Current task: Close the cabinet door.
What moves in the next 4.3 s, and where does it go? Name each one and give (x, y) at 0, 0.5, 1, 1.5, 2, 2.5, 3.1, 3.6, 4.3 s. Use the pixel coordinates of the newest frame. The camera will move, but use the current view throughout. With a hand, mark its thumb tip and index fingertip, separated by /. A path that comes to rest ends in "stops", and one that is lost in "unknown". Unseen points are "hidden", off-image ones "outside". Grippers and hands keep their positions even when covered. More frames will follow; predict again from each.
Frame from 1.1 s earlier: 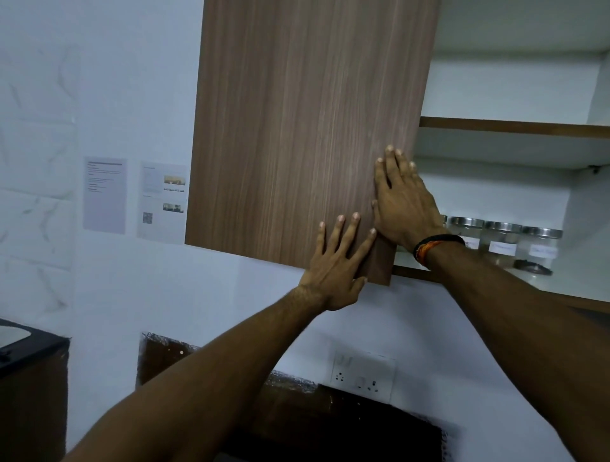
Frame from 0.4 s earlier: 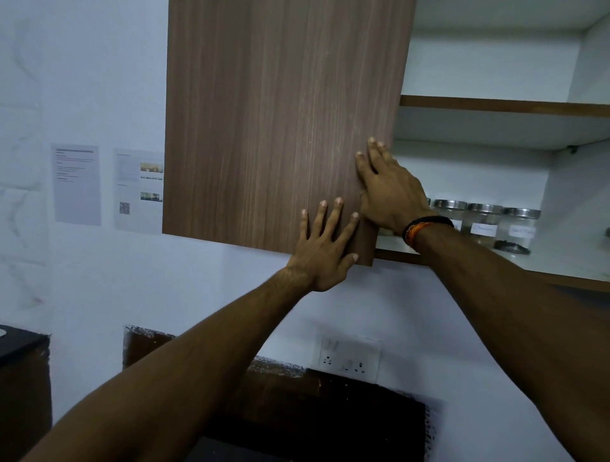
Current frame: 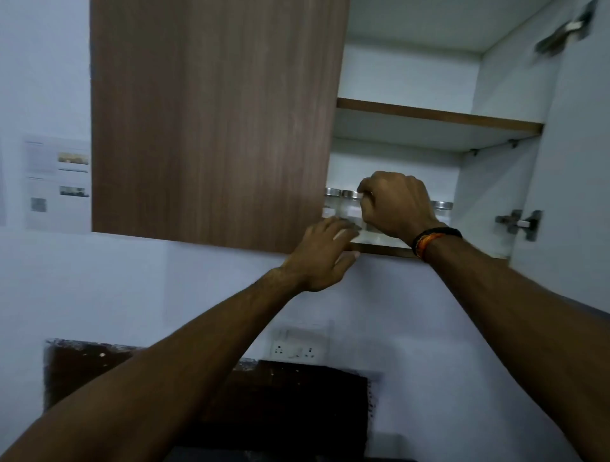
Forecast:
wood-grain cabinet door with white inner face: (572, 152) (572, 152) (572, 152) outside outside outside (495, 124) (457, 135) (424, 154)
left hand: (354, 253)/(356, 232) (537, 295)/(540, 266) outside outside outside outside (453, 287)/(444, 206) (345, 259)/(341, 197) (327, 253)/(333, 211)
right hand: (367, 195)/(362, 191) (575, 193)/(567, 194) outside outside outside outside (443, 135)/(500, 43) (354, 191)/(371, 151) (333, 230)/(348, 194)

